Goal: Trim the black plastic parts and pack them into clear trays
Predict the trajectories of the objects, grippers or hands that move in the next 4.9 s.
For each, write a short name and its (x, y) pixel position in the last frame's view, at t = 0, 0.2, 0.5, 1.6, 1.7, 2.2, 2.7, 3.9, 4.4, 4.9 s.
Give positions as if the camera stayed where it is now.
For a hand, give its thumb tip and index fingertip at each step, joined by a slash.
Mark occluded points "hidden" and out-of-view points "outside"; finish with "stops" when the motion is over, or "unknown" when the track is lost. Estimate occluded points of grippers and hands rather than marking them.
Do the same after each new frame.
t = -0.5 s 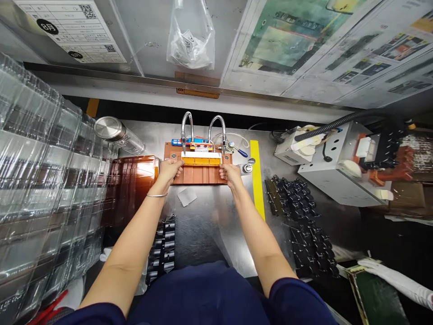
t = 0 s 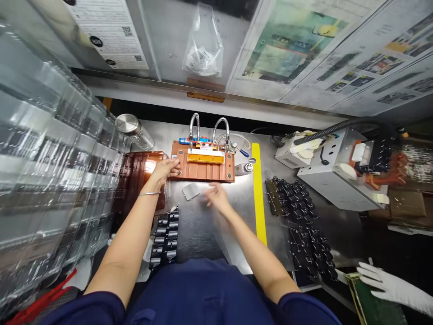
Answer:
black plastic part: (173, 235) hidden hidden (206, 160) (205, 158) (206, 202) (185, 228) outside outside outside
left hand: (179, 160)/(180, 162) (173, 169)/(174, 170) (165, 178)/(166, 176) (196, 161)/(193, 155) (195, 161)/(187, 154) (182, 225)/(190, 222) (152, 279)/(162, 290) unknown

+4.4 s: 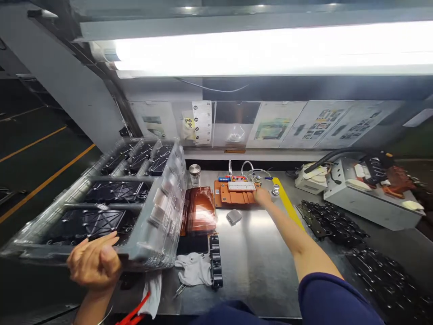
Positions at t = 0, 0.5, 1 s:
left hand: (109, 249)/(122, 240) (116, 244)/(125, 243) (131, 262)/(105, 251)
right hand: (249, 189)/(252, 187) (263, 180)/(264, 181) (233, 176)/(230, 176)

